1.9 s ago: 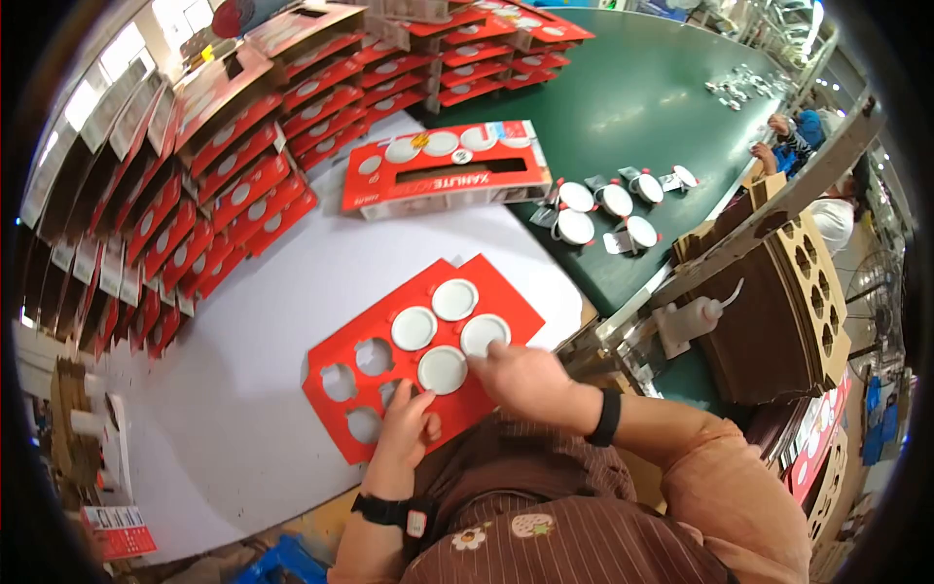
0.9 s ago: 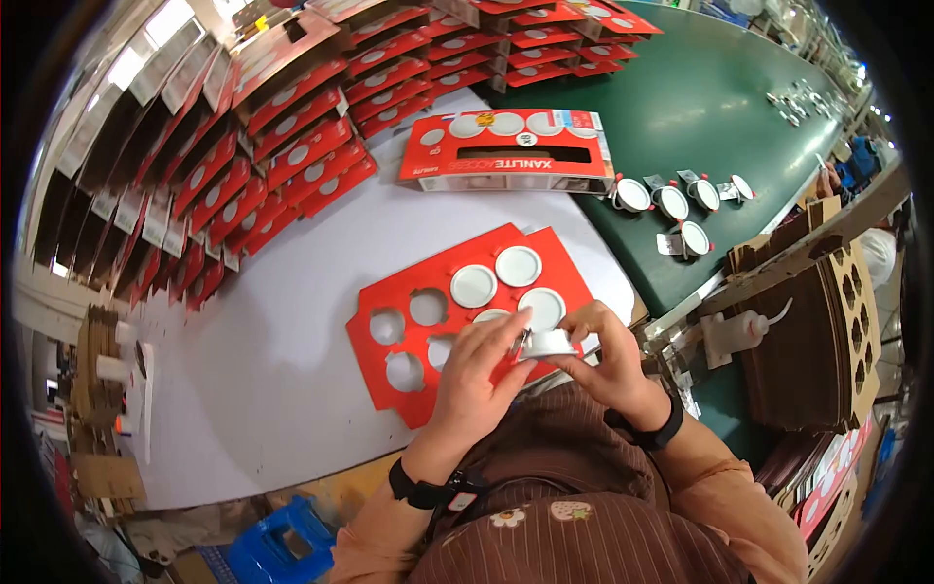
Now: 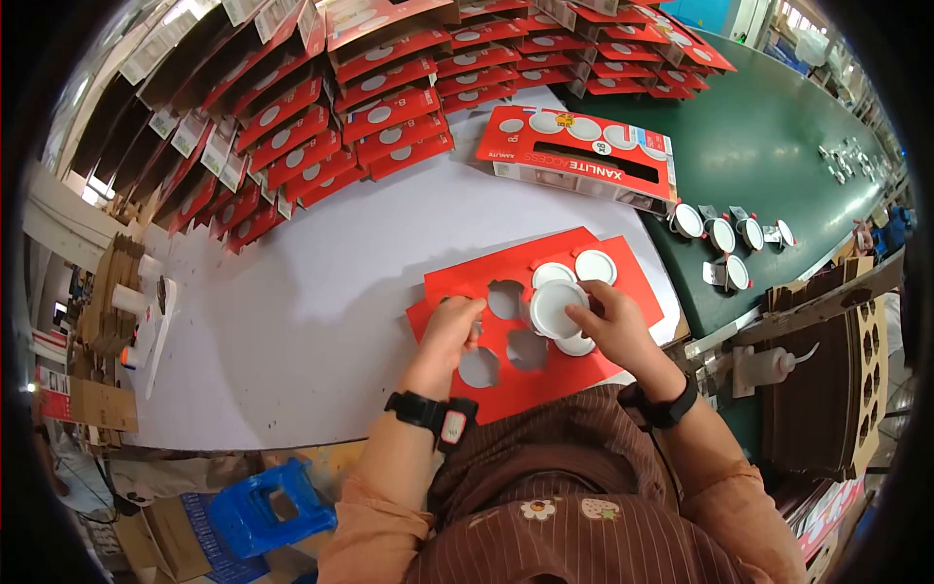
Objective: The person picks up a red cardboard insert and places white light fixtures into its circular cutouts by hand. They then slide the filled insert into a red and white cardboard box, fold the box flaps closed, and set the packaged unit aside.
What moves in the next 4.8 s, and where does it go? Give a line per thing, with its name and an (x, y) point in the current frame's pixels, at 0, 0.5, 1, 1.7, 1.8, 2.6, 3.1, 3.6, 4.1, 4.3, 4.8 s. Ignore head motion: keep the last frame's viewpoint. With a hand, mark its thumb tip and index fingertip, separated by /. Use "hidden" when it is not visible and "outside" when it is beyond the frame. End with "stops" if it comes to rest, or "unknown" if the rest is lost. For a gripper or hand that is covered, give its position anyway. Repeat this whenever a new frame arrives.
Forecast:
red cardboard insert with circular cutouts: (534, 320) (542, 324) (544, 332) (550, 335) (550, 333) (528, 303) stops
round white light fixture: (559, 308) (529, 305) (524, 319) (519, 322) (522, 322) (489, 292) stops
round white light fixture: (687, 220) (687, 220) (687, 220) (687, 220) (687, 220) (679, 225) (677, 242) (629, 359) (620, 379) (617, 389) (600, 399)
left hand: (480, 301)/(479, 311) (494, 332)/(480, 320) (499, 340)/(496, 339) (500, 335)/(496, 343) (501, 333)/(496, 342) (473, 303)/(458, 297) (514, 326)/(515, 302) (603, 367)/(618, 328) (600, 386)/(610, 338) (590, 368)/(598, 352) (571, 371)/(576, 355)
right hand: (570, 309)/(576, 292) (542, 305)/(550, 288) (539, 317)/(554, 308) (531, 327)/(530, 289) (534, 328)/(525, 289) (678, 229)/(690, 245) (683, 256)/(694, 248) (612, 371)/(619, 343) (616, 395)/(613, 368) (610, 403)/(611, 373) (603, 412)/(599, 385)

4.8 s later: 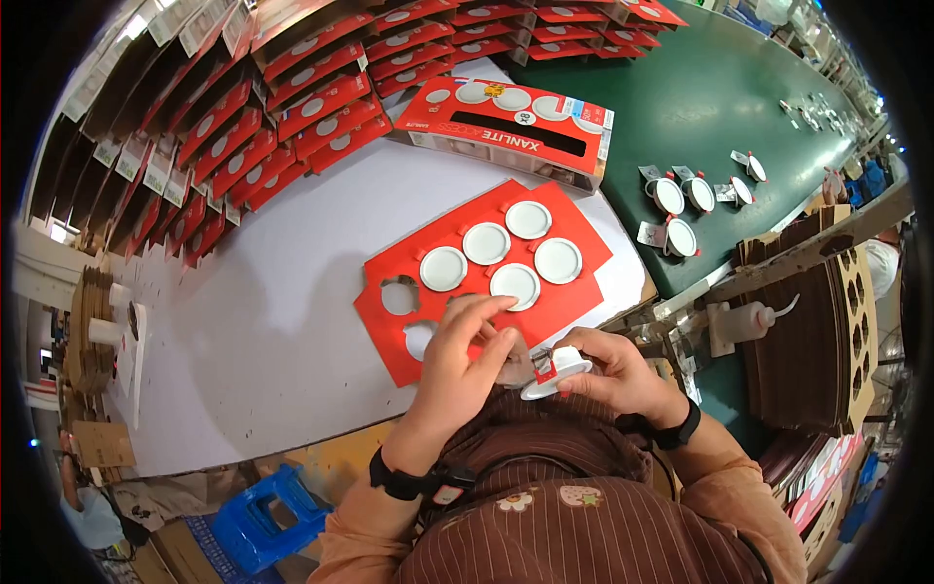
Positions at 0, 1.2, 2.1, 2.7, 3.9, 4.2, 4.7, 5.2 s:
red cardboard insert with circular cutouts: (479, 279) (482, 281) (480, 282) (474, 287) (483, 266) (483, 266) (483, 266) (503, 282)
round white light fixture: (442, 269) (442, 272) (440, 277) (436, 281) (447, 260) (447, 260) (447, 260) (472, 266)
round white light fixture: (555, 374) (472, 318) (473, 320) (470, 322) (478, 300) (478, 300) (478, 300) (522, 312)
round white light fixture: (680, 237) (680, 237) (680, 237) (680, 237) (611, 290) (579, 342) (520, 350) (458, 293)
left hand: (519, 346)/(523, 328) (442, 337)/(447, 336) (463, 347)/(459, 343) (460, 351)/(447, 348) (558, 347)/(544, 286) (546, 357)/(544, 295) (490, 353)/(480, 312) (399, 308)/(401, 300)
right hand: (561, 388)/(553, 358) (485, 309)/(499, 301) (501, 318)/(485, 292) (508, 344)/(486, 302) (616, 300)/(643, 281) (576, 357)/(604, 325) (541, 343)/(540, 318) (471, 284)/(477, 273)

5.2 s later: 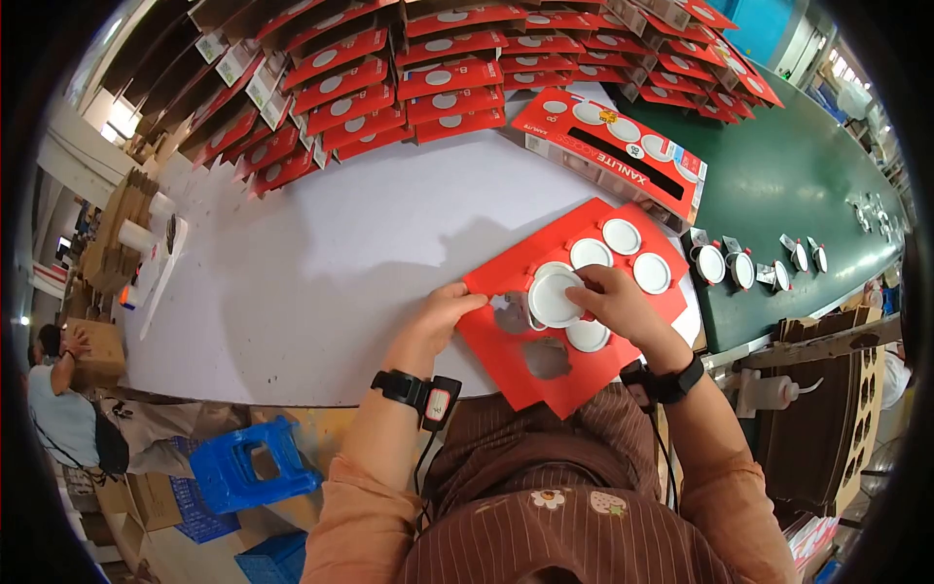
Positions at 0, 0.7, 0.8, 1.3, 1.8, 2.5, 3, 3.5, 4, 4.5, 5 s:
red cardboard insert with circular cutouts: (575, 299) (583, 302) (584, 302) (583, 305) (583, 307) (583, 309) (587, 309) (590, 308) (553, 282) stops
round white light fixture: (553, 276) (567, 281) (568, 281) (568, 291) (566, 292) (565, 298) (567, 299) (565, 299) (526, 271) stops
round white light fixture: (587, 331) hidden hidden hidden hidden hidden (601, 334) (599, 338) (561, 310) stops
round white light fixture: (556, 298) (531, 315) (532, 317) (533, 329) (533, 331) (531, 335) (532, 332) (532, 331) (490, 302) stops
round white light fixture: (709, 264) (709, 264) (709, 264) (709, 264) (709, 264) (709, 264) (709, 264) (709, 264) (706, 263) (710, 260) (655, 346)
left hand: (482, 297)/(479, 289) (498, 323)/(507, 302) (499, 325)/(509, 305) (502, 336)/(511, 315) (507, 339)/(515, 316) (509, 340)/(515, 325) (510, 337)/(516, 321) (507, 335)/(511, 320) (462, 301)/(467, 284) (422, 304)/(416, 285) (604, 361)/(616, 311)
right hand: (570, 293)/(571, 284) (548, 311)/(552, 295) (546, 313)/(552, 299) (555, 327)/(557, 305) (552, 320)/(553, 310) (551, 328)/(553, 310) (554, 351)/(547, 320) (564, 375)/(547, 341) (704, 273)/(712, 284) (711, 271)/(719, 269) (650, 360)/(667, 337)

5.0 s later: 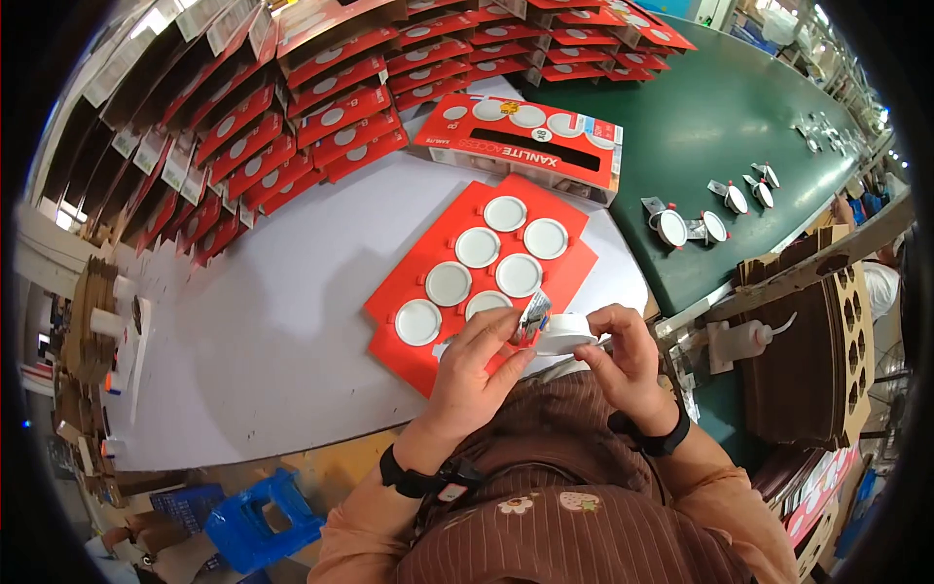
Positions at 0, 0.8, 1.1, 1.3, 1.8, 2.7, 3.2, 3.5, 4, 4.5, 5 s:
red cardboard insert with circular cutouts: (482, 282) (482, 282) (482, 283) (486, 285) (488, 288) (489, 286) (490, 289) (488, 294) (492, 294) (455, 301) (438, 305)
round white light fixture: (448, 283) (448, 283) (450, 281) (451, 283) (452, 285) (450, 284) (455, 287) (460, 293) (468, 301) (430, 322) (407, 338)
round white light fixture: (487, 310) (487, 310) (492, 309) (494, 306) (497, 311) (496, 310) (501, 312) (507, 315) (517, 318) (481, 320) (455, 328)
round white light fixture: (417, 321) (417, 321) (419, 320) (421, 322) (424, 325) (420, 322) (426, 326) (436, 336) (450, 346) (432, 372) (417, 384)
round white light fixture: (563, 336) (511, 369) (483, 357) (470, 347) (464, 358) (456, 355) (471, 357) (486, 361) (502, 367) (486, 371) (469, 372)
left hand: (526, 358)/(522, 307) (457, 383)/(436, 351) (405, 374)/(406, 363) (427, 369)/(427, 350) (439, 378)/(439, 352) (439, 373)/(440, 353) (445, 378)/(444, 353) (464, 387)/(459, 355) (481, 395)/(472, 362) (383, 428)/(394, 428) (351, 377)/(340, 365)
right hand: (576, 347)/(588, 320) (534, 366)/(532, 342) (506, 349)/(506, 329) (492, 339)/(494, 317) (482, 349)/(489, 338) (492, 354)/(481, 336) (507, 364)/(506, 348) (572, 338)/(581, 327) (564, 337)/(569, 328) (536, 320)/(540, 305) (539, 168)/(540, 148)

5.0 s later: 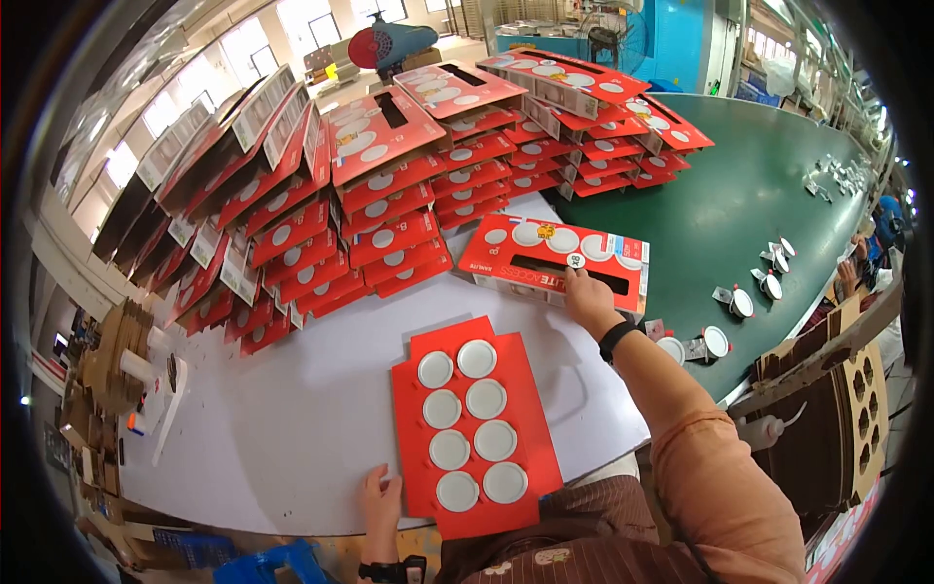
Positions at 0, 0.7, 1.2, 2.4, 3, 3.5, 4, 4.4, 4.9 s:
red and white Xanlite box: (555, 264) (559, 370) (602, 385) (604, 379) (586, 388) (576, 365) (569, 370) (625, 376) (614, 366)
left hand: (394, 478)/(383, 466) (474, 442)/(479, 398) (555, 454)/(556, 441) (569, 418)/(595, 382) (570, 397)/(575, 371) (514, 354)/(518, 319) (527, 358)/(532, 340) (570, 390)/(584, 364) (565, 377)/(575, 358)
right hand: (572, 295)/(573, 275) (633, 360)/(618, 342) (647, 477)/(643, 419) (690, 397)/(681, 377) (677, 370)/(676, 353) (681, 355)/(672, 342) (667, 355)/(657, 343) (687, 369)/(690, 345) (614, 420)/(617, 408)

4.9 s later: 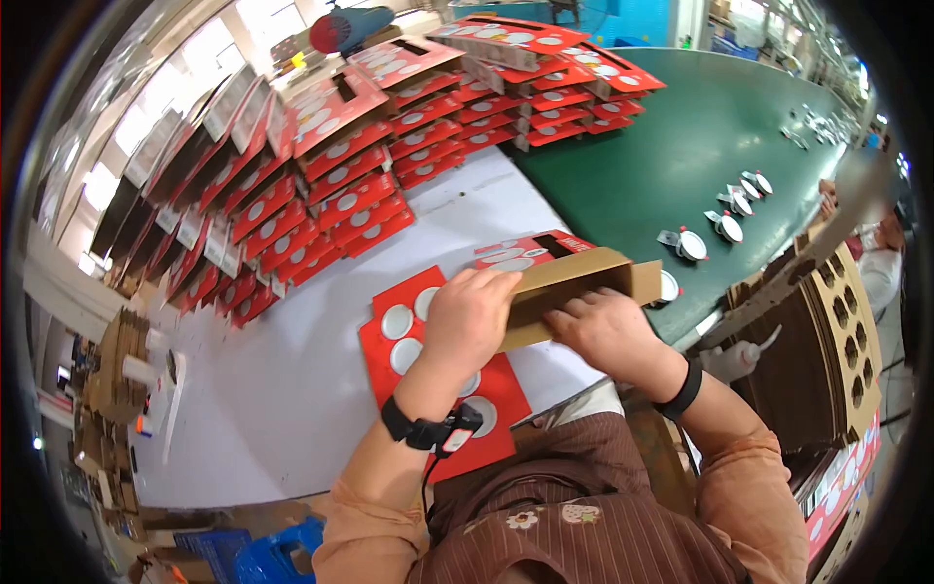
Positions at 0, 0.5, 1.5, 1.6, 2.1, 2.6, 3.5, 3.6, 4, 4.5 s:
red cardboard insert with circular cutouts: (442, 372) (441, 367) (440, 409) (439, 413) (456, 417) (521, 404) (504, 370) (507, 362) (518, 344) (511, 332)
red and white Xanlite box: (555, 282) (525, 231) (510, 229) stops
round white light fixture: hidden (422, 393) (419, 441) (418, 448) (436, 466) (494, 446) (482, 391) (486, 383) (495, 363) (487, 352)
round white light fixture: (466, 380) (463, 376) (461, 416) (461, 424) (491, 450) (554, 448) (531, 387) (535, 379) (543, 358) (535, 345)
round white light fixture: hidden (434, 432) (442, 479) (442, 486) (452, 511) (491, 499) (485, 437) (489, 429) (497, 409) (492, 396)
round white light fixture: (480, 416) (480, 417) (486, 455) (488, 464) (506, 497) (549, 499) (535, 434) (539, 425) (547, 404) (542, 388)
left hand: (504, 293)/(512, 273) (372, 332)/(347, 317) (371, 362)/(362, 350) (368, 367)/(361, 354) (394, 367)/(349, 329) (502, 328)/(475, 294) (471, 297)/(463, 283) (470, 290)/(464, 276) (476, 274)/(465, 266) (471, 274)/(462, 274)
right hand: (563, 336)/(565, 324) (544, 289)/(539, 273) (421, 374)/(435, 358) (421, 374)/(436, 355) (454, 370)/(465, 292) (566, 316)/(571, 308) (530, 292)/(537, 279) (531, 284)/(538, 275) (535, 265)/(547, 272) (525, 256)/(541, 261)

